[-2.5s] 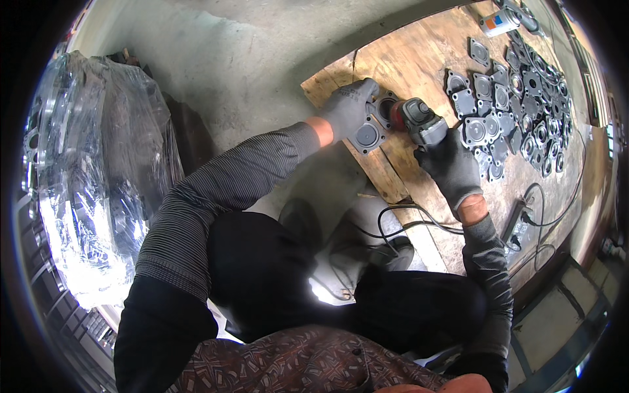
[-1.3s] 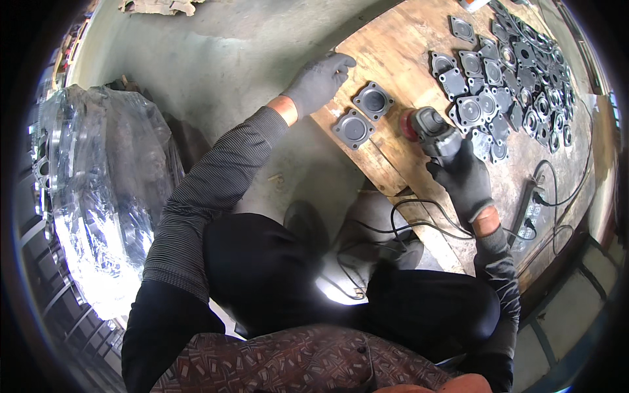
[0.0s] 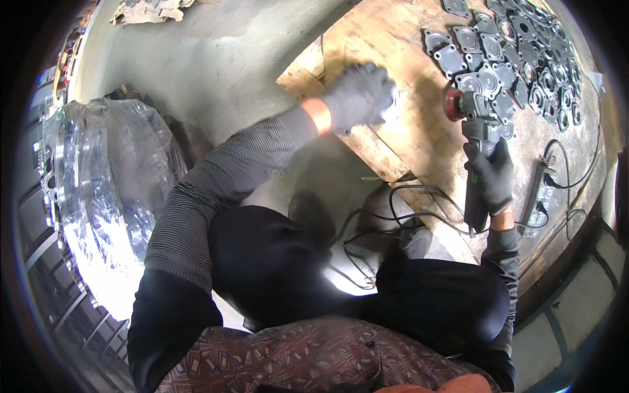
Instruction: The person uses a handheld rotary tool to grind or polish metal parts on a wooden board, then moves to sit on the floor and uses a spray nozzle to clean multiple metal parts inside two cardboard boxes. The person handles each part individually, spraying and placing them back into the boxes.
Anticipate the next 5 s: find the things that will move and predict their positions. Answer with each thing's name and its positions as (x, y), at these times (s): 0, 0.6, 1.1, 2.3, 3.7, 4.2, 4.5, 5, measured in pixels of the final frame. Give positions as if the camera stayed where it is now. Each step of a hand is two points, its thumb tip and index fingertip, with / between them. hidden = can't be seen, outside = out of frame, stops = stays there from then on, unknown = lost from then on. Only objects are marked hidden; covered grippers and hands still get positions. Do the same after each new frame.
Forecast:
angle grinder with red wheel: (480, 136) (462, 145) (447, 146) (431, 124) (473, 147) (452, 146) (443, 141) (442, 130)
square metal cover plate: hidden (342, 117) (380, 105) (378, 107) (394, 115) stops
left hand: (375, 117)/(388, 85) (333, 130)/(348, 95) (375, 126)/(381, 86) (376, 127)/(380, 75) (380, 130)/(403, 110) (381, 130)/(385, 94) stops
right hand: (470, 147)/(477, 138) (453, 159)/(462, 148) (437, 169)/(459, 155) (425, 148)/(449, 134) (461, 163)/(476, 155) (441, 169)/(463, 157) (433, 167)/(456, 152) (432, 152)/(456, 140)

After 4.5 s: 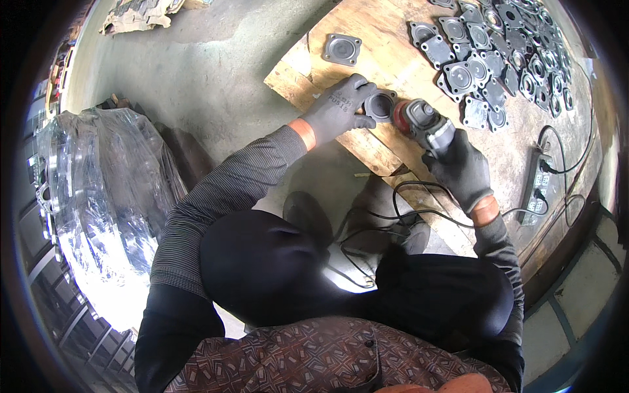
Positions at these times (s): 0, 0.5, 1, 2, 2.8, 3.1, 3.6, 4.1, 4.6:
angle grinder with red wheel: (435, 132) (431, 120) (416, 110) (431, 117) (434, 140) (428, 112) (491, 181) (503, 189) (500, 198)
square metal cover plate: (380, 105) (381, 106) (377, 105) (380, 103) (381, 103) (380, 103) (384, 103) (340, 41) (343, 49)
left hand: (373, 123)/(374, 90) (372, 123)/(375, 86) (373, 121)/(371, 67) (371, 123)/(367, 65) (370, 122)/(371, 65) (370, 121)/(371, 65) (379, 125)/(384, 88) (358, 54)/(324, 34) (351, 60)/(339, 42)
right hand: (427, 159)/(448, 142) (425, 143)/(448, 130) (416, 136)/(440, 119) (427, 143)/(448, 128) (429, 163)/(450, 145) (425, 137)/(446, 119) (492, 179)/(485, 166) (513, 185)/(502, 172) (510, 199)/(495, 188)

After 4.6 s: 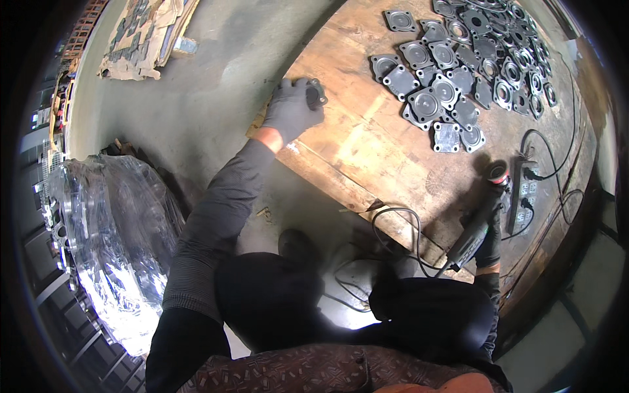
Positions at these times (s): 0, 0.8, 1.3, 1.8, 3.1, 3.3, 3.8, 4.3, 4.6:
angle grinder with red wheel: (482, 216) (482, 205) (471, 203) outside hidden hidden hidden hidden hidden
square metal cover plate: (313, 97) outside outside outside outside outside outside outside outside
square metal cover plate: (313, 94) outside outside outside outside outside outside outside outside
left hand: (321, 104)/(309, 88) outside/(239, 389) outside/(276, 386) outside outside outside outside outside outside
right hand: (497, 213)/(481, 204) (475, 195)/(467, 205) (471, 198)/(455, 195) (306, 381)/(310, 372) outside outside outside outside outside

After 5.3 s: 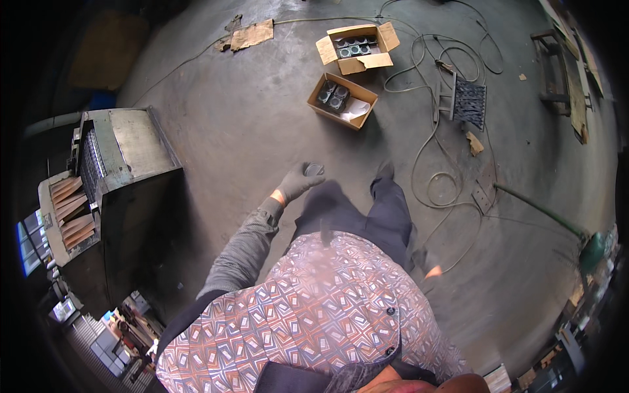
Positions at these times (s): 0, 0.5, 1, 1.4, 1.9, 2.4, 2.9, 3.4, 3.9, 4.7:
square metal cover plate: (313, 172) (344, 128) (374, 116) (362, 115) (369, 116) (360, 112) (370, 97) (363, 98) (358, 103) (336, 111)
square metal cover plate: (313, 170) (344, 126) (373, 115) (362, 115) (368, 117) (358, 112) (368, 97) (361, 99) (357, 103) (335, 112)
small folding stool: (465, 102) (463, 92) (469, 98) (465, 114) (438, 103) stops
air spray gun with long nozzle: hidden (445, 67) (445, 67) (445, 67) (440, 47) (430, 19) (414, 43) (410, 63) (397, 55) (390, 50)
left hand: (323, 179)/(315, 168) (356, 124)/(349, 128) (381, 108)/(370, 116) (372, 114)/(357, 114) (376, 118)/(360, 113) (368, 112)/(350, 111) (378, 99)/(360, 98) (371, 100)/(355, 99) (366, 103)/(350, 100) (345, 112)/(329, 110)
right hand: (426, 243)/(419, 244) (468, 108)/(467, 111) (462, 79)/(463, 77) (450, 73)/(454, 64) (443, 62)/(448, 56) (433, 13)/(431, 2) (426, 36)/(407, 30) (420, 54)/(405, 55) (407, 50)/(398, 51) (405, 47)/(394, 45)

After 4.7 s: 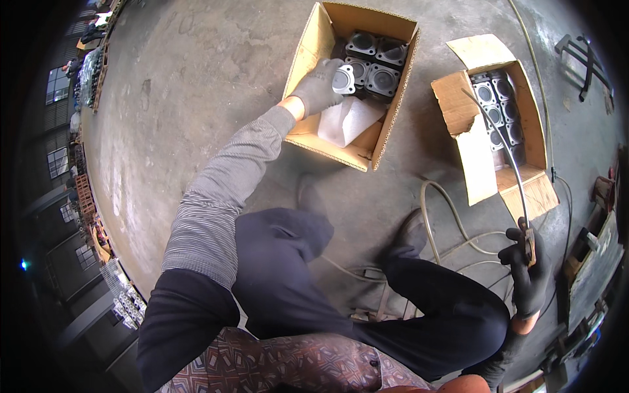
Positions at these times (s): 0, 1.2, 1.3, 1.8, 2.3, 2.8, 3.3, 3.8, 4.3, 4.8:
square metal cover plate: (342, 82) (353, 78) (358, 71) hidden hidden hidden hidden hidden hidden hidden
square metal cover plate: (341, 80) (349, 76) (354, 69) stops
air spray gun with long nozzle: (528, 234) (517, 223) (516, 222) (520, 223) (519, 222) (516, 222) (522, 227) (530, 240) (563, 313) (617, 209)
left hand: (343, 99)/(342, 66) (346, 90)/(352, 62) (350, 83)/(359, 53) (355, 91)/(341, 66) (366, 81)/(345, 59) (369, 80)/(347, 67) (359, 63)/(345, 40) (341, 71)/(337, 57) (439, 100)/(439, 78) (472, 155)/(474, 155)
right hand: (516, 253)/(522, 221) (512, 248)/(517, 216) (511, 248)/(517, 216) (510, 248)/(517, 216) (511, 246)/(518, 214) (509, 246)/(517, 213) (510, 248)/(518, 216) (515, 249)/(523, 219) (543, 283)/(555, 263) (581, 204)/(591, 184)

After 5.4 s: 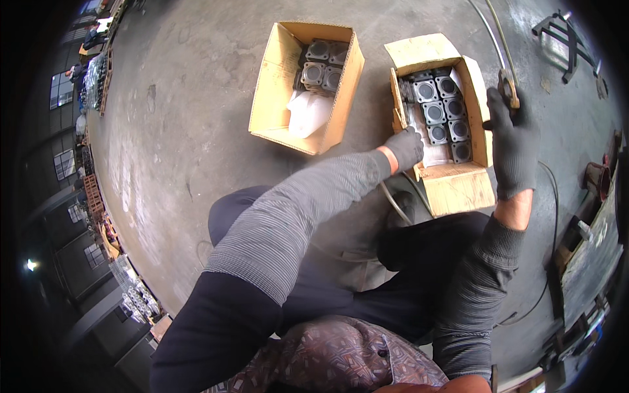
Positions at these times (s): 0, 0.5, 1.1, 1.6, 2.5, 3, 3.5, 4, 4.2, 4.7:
air spray gun with long nozzle: (508, 82) (494, 75) (501, 94) (512, 125) (515, 138) (521, 150) (530, 213) (526, 313) (521, 331) (500, 349)
stack of square metal plates: hidden hidden hidden hidden hidden (415, 112) (405, 125) (384, 165) (381, 181) (361, 215)
left hand: (411, 155)/(408, 155) (417, 115)/(418, 112) (419, 94)/(408, 83) (419, 92)/(409, 85) (420, 107)/(407, 85) (420, 106)/(418, 98) (398, 115)/(415, 108) (374, 154)/(392, 148) (367, 167)/(390, 162) (324, 202)/(350, 189)
right hand: (493, 95)/(494, 85) (481, 85)/(485, 79) (492, 108)/(492, 93) (499, 142)/(504, 124) (501, 156)/(508, 140) (505, 164)/(518, 142) (515, 230)/(522, 201) (514, 322)/(516, 311) (510, 335)/(512, 322) (490, 356)/(492, 341)

